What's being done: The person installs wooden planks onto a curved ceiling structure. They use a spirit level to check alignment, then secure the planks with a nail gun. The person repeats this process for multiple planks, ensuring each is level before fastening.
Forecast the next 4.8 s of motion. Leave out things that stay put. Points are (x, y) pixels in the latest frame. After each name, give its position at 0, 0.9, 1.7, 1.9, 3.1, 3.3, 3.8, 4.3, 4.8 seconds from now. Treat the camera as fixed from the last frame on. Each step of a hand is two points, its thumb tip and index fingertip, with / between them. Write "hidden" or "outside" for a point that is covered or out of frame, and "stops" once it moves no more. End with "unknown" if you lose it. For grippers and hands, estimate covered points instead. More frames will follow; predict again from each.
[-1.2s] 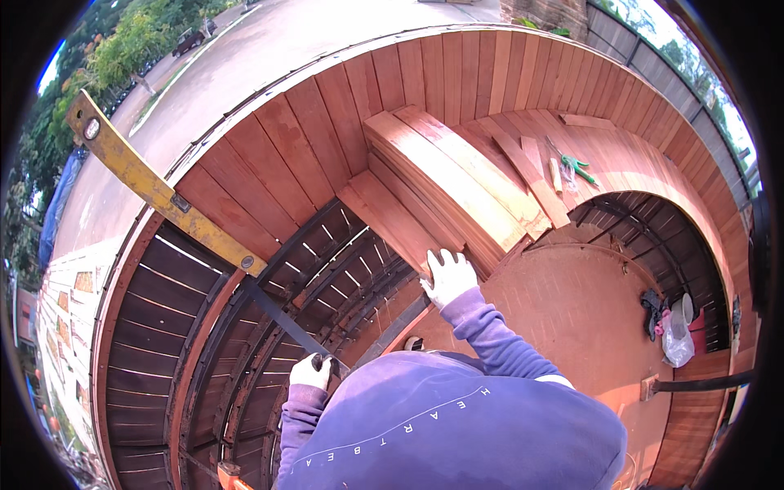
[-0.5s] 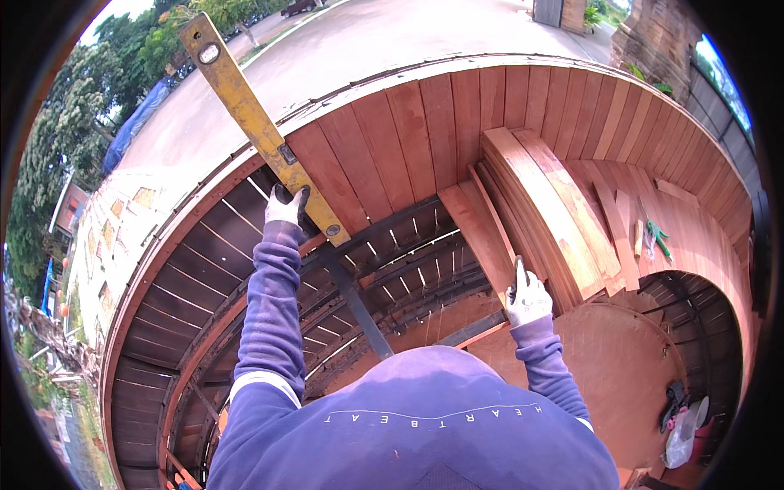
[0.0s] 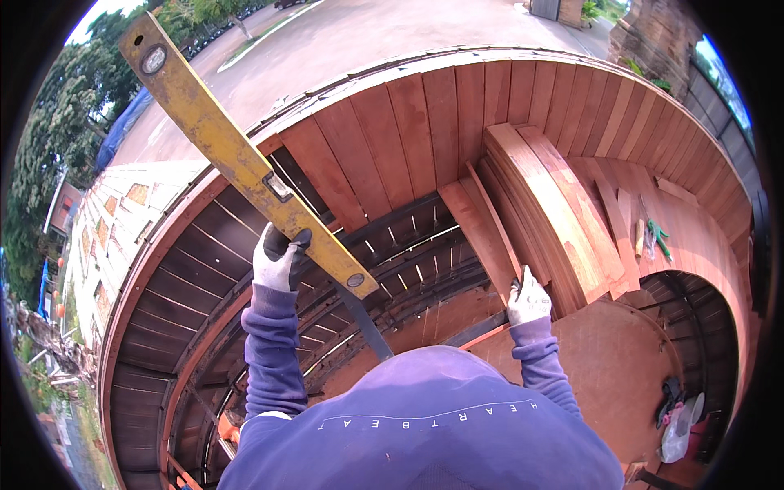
yellow spirit level: (265, 187) (486, 140) hidden hidden (483, 142) stops
reddish-brown wooden plank: (497, 223) (560, 201) (280, 319) (254, 388) (238, 242) (275, 204) (296, 193) (290, 193) (289, 192)
left hand: (301, 234)/(295, 216) (503, 182)/(496, 176) (323, 334)/(310, 315) (311, 389)/(295, 376) (272, 259)/(270, 244) (297, 227)/(297, 213) (311, 213)/(308, 202) (308, 211)/(304, 200) (311, 213)/(305, 207)
right hand: (517, 287)/(527, 266) (556, 304)/(564, 285) (382, 332)/(369, 322) (346, 375)/(336, 372) (425, 337)/(429, 324) stops

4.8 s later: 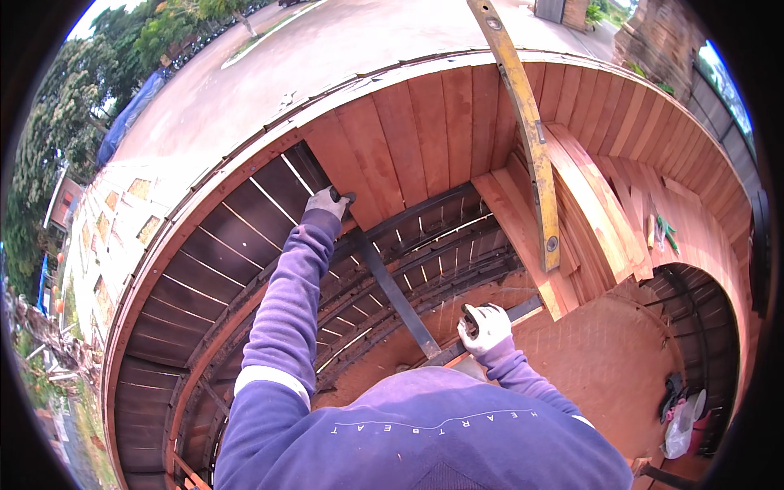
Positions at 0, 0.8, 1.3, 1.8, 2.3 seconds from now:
yellow spirit level: (534, 137) (534, 137) (533, 123) (479, 66) (281, 147)
left hand: (349, 196)/(342, 191) (383, 326)/(384, 319) (395, 364)/(390, 354) (449, 301)/(425, 259) (329, 207)/(321, 191)
right hand: (463, 325)/(469, 307) (457, 323)/(465, 305) (527, 170)/(553, 136) (461, 178)/(486, 124) (298, 141)/(291, 121)

